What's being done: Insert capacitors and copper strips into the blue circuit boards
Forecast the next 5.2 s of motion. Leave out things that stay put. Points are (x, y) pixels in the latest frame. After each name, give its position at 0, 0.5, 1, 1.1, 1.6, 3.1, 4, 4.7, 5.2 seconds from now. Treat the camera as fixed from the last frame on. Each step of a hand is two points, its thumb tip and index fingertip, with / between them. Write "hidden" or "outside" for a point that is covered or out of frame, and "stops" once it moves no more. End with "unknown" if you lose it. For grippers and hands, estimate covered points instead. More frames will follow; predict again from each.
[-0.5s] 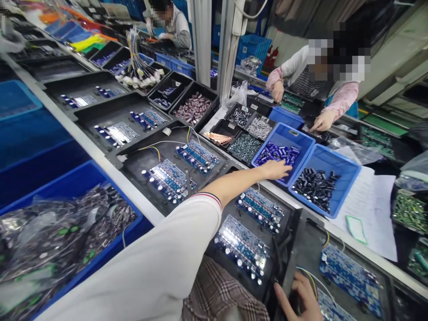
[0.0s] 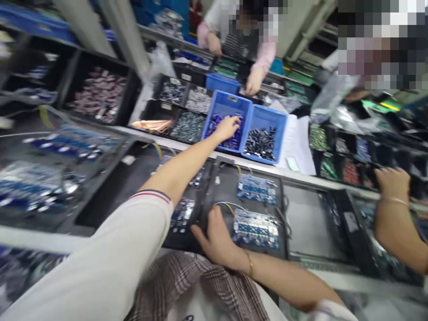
black tray with two blue circuit boards: (246, 212) (209, 194) stops
handful of blue capacitors: hidden (227, 141) (204, 209) (204, 221) (202, 216) (195, 214) (189, 221) (203, 242) (202, 273)
blue capacitor: hidden (243, 147) (243, 189) (240, 190) (235, 188) hidden hidden (225, 188) (225, 188)
blue capacitor: hidden hidden hidden hidden hidden hidden hidden (212, 226) (229, 233)
left hand: (240, 128)/(244, 125) (239, 131)/(237, 135) (218, 195)/(223, 199) (218, 206)/(222, 211) (212, 204)/(222, 206) (204, 199)/(208, 204) (206, 204)/(208, 205) (217, 217)/(218, 227) (222, 254)/(227, 261)
right hand: (196, 228)/(201, 216) (240, 154)/(235, 151) (243, 190)/(238, 187) (241, 192)/(236, 190) (235, 189)/(232, 189) (219, 189)/(218, 187) (213, 185)/(212, 184) (221, 232)/(213, 223) (234, 237)/(230, 233)

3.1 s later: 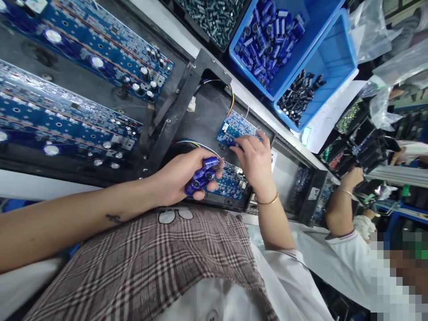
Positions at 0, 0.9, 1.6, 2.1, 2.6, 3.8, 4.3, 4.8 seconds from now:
handful of blue capacitors: (202, 177) (194, 183) (208, 209) (199, 230) (196, 228) (183, 230) (179, 236) (187, 238)
blue capacitor: (232, 144) (223, 137) stops
blue capacitor: hidden hidden hidden hidden hidden (198, 215) (201, 191) (202, 190)
left hand: (218, 158)/(223, 168) (222, 168)/(223, 169) (230, 185)/(229, 196) (223, 217)/(226, 221) (218, 214)/(224, 213) (202, 211)/(201, 222) (203, 225)/(204, 232) (213, 228)/(211, 238)
right hand: (234, 148)/(232, 143) (227, 139)/(224, 136) (237, 204)/(229, 194) (235, 201)/(230, 195) (229, 204)/(226, 196) (204, 217)/(199, 210) (206, 192)/(205, 189) (204, 201)/(199, 195)

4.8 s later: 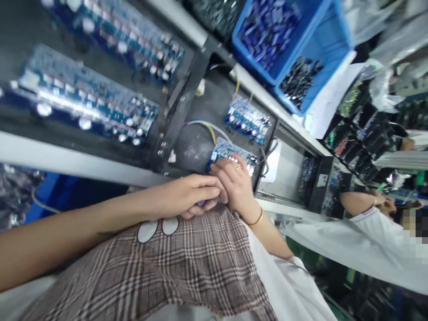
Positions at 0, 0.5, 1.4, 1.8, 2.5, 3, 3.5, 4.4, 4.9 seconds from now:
handful of black capacitors: hidden hidden hidden (280, 108) (252, 153) (252, 152) (253, 153) (250, 150) (252, 155)
black capacitor: hidden hidden hidden hidden (265, 141) (262, 134) (273, 136) (268, 132) (269, 142)
left hand: (225, 192)/(224, 202) (322, 47)/(324, 35) (314, 72)/(318, 67) (294, 102)/(299, 103) (263, 141)/(264, 145) (264, 142)/(265, 145) (265, 142)/(269, 145) (262, 139)/(261, 144) (263, 149)/(267, 152)
right hand: (214, 176)/(209, 172) (291, 118)/(288, 106) (284, 129)/(277, 127) (266, 129)/(261, 128) (269, 143)/(264, 140) (264, 138)/(258, 135) (274, 138)/(269, 136) (270, 135)/(268, 134) (269, 142)/(268, 141)

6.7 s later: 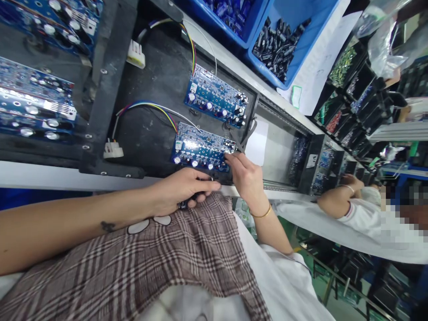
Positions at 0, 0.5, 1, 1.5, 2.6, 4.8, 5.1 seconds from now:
black capacitor: hidden (221, 194) (225, 166) (227, 168) hidden hidden hidden
black capacitor: hidden hidden hidden (217, 182) (231, 162) hidden hidden
left hand: (226, 185)/(214, 194) (228, 198)/(220, 197) (219, 185)/(222, 190) (223, 177)/(222, 189) (222, 184)/(221, 189) unknown
right hand: (230, 163)/(223, 156) (223, 187)/(215, 186) (232, 174)/(221, 170) (227, 193)/(219, 181) (234, 165)/(232, 161) (232, 176)/(224, 171) (229, 159)/(236, 138)

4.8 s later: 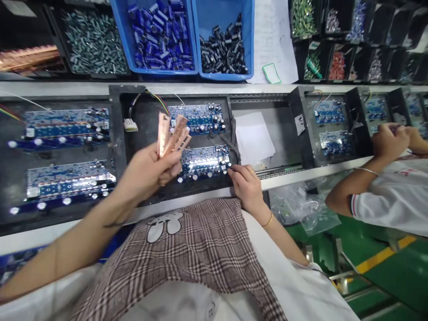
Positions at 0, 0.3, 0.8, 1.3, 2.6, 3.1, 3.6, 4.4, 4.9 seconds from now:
bunch of copper strips: hidden (180, 148) (140, 132) (142, 128) (135, 123) (139, 124) (147, 137) (159, 156) (140, 144)
copper strip: hidden (196, 158) (187, 118) (186, 113) stops
copper strip: hidden hidden hidden hidden (160, 122) (157, 126) (160, 136) (171, 162) (188, 161)
right hand: (234, 175)/(225, 174) (204, 162)/(200, 143) (198, 113)/(190, 115) (204, 109)/(196, 110) (186, 115)/(181, 114) (186, 119)/(180, 122) (179, 126)/(175, 128) (191, 162)/(186, 163) (196, 166)/(187, 165)

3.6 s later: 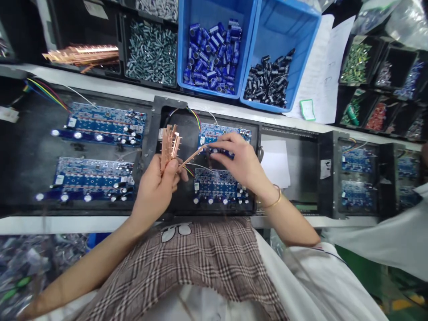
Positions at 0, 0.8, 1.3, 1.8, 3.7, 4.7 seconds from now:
black tray with two blue circuit boards: (354, 177) (354, 177) (354, 177) (354, 177) (356, 180) (232, 170)
bunch of copper strips: (180, 156) (185, 173) (175, 166) hidden (75, 154) (207, 165)
copper strip: (192, 157) (194, 180) (214, 191) (213, 187) hidden hidden
right hand: (213, 151)/(208, 151) (212, 185)/(206, 183) (222, 197)/(213, 194) (212, 197)/(208, 196) (323, 187)/(339, 187) (229, 165)/(228, 164)

